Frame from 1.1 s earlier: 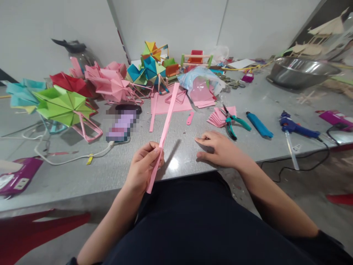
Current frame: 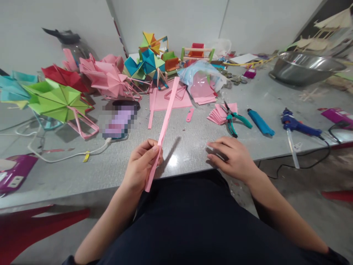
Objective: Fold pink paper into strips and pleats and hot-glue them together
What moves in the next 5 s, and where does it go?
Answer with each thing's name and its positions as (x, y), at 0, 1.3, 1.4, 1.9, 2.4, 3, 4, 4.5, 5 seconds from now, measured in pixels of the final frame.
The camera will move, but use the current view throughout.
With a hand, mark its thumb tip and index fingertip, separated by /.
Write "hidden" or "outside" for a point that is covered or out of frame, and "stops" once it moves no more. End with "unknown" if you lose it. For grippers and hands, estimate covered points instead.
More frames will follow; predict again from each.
right hand: (207, 156)/(204, 147) (204, 157)/(202, 147) (201, 160)/(200, 148) (201, 160)/(200, 151) (202, 161)/(200, 151) (202, 161)/(199, 152) (205, 159)/(202, 152) (207, 167)/(203, 152) (202, 170)/(199, 147)

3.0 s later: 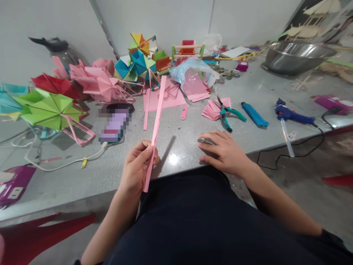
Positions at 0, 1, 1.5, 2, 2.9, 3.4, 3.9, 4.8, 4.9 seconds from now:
right hand: (199, 158)/(196, 149) (202, 156)/(199, 148) (204, 163)/(199, 149) (199, 167)/(196, 144) (204, 173)/(200, 148) (205, 164)/(200, 146) (210, 189)/(198, 152) (235, 173)/(244, 155) (252, 166)/(266, 169)

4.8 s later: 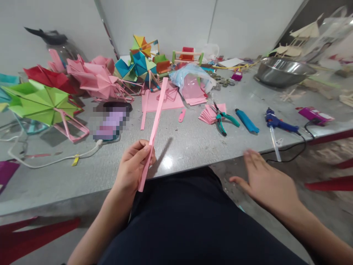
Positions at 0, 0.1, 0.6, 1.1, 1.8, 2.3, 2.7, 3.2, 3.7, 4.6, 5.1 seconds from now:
right hand: (228, 175)/(237, 159) (244, 169)/(256, 173) (174, 192)/(167, 154) (239, 159)/(246, 156) (228, 167)/(237, 156) (190, 151)/(192, 130) (231, 157)/(237, 156) (218, 143)/(219, 122) (230, 152)/(230, 143) (246, 146)/(249, 145) (279, 154)/(278, 159)

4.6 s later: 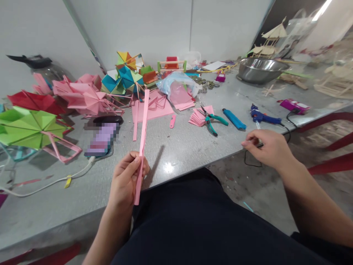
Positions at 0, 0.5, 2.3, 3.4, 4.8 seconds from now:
long pink paper strip: (142, 147) (142, 147) (142, 147) (160, 152) (155, 135)
left hand: (143, 156)/(140, 162) (142, 157)/(141, 163) (143, 157)/(140, 164) (159, 162)/(156, 166) (160, 135)/(154, 143)
right hand: (237, 143)/(240, 141) (266, 146)/(267, 152) unknown

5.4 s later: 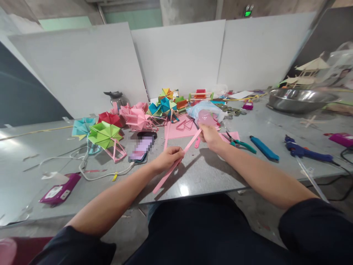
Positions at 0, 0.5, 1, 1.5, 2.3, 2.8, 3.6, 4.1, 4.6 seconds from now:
long pink paper strip: (179, 158) (163, 147) (164, 149) (164, 148) (165, 143) stops
teal-handled pliers: (236, 142) (236, 142) (236, 142) (236, 142) (237, 145) (236, 145) (248, 138) (248, 138) (233, 142)
stack of folded pink papers: (225, 138) (225, 138) (225, 138) (225, 138) (225, 138) (224, 141) (230, 138) (229, 137) (215, 122)
left hand: (188, 153)/(180, 159) (168, 140)/(167, 134) (163, 153)/(164, 150) (162, 149)/(163, 149) (187, 156)/(188, 153) (227, 144)/(222, 139) (225, 141)/(219, 137) (223, 140)/(218, 138) (213, 127)/(206, 129)
right hand: (196, 120)/(205, 131) (190, 129)/(194, 139) (180, 146)/(188, 147) (182, 149)/(187, 149) (224, 139)/(227, 133) (229, 140)/(229, 134) (237, 129)/(246, 122) (236, 129)/(246, 123) (226, 137)/(229, 132)

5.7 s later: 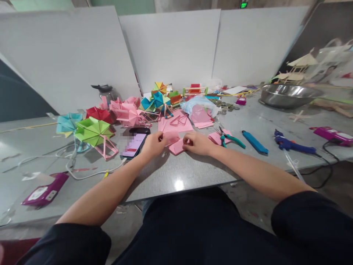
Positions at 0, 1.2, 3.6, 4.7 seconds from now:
stack of folded pink papers: (176, 146) (163, 161) stops
folded pink paper piece: (171, 138) (182, 153) (170, 149) (165, 147)
blue hot glue gun: (290, 145) (290, 145) (256, 125) (183, 145)
left hand: (166, 138)/(161, 143) (179, 147)/(182, 146) (166, 144)/(175, 144) (161, 141)/(171, 143)
right hand: (183, 146)/(184, 145) (180, 145)/(185, 138) (252, 128)/(243, 136) (185, 148)/(182, 151)

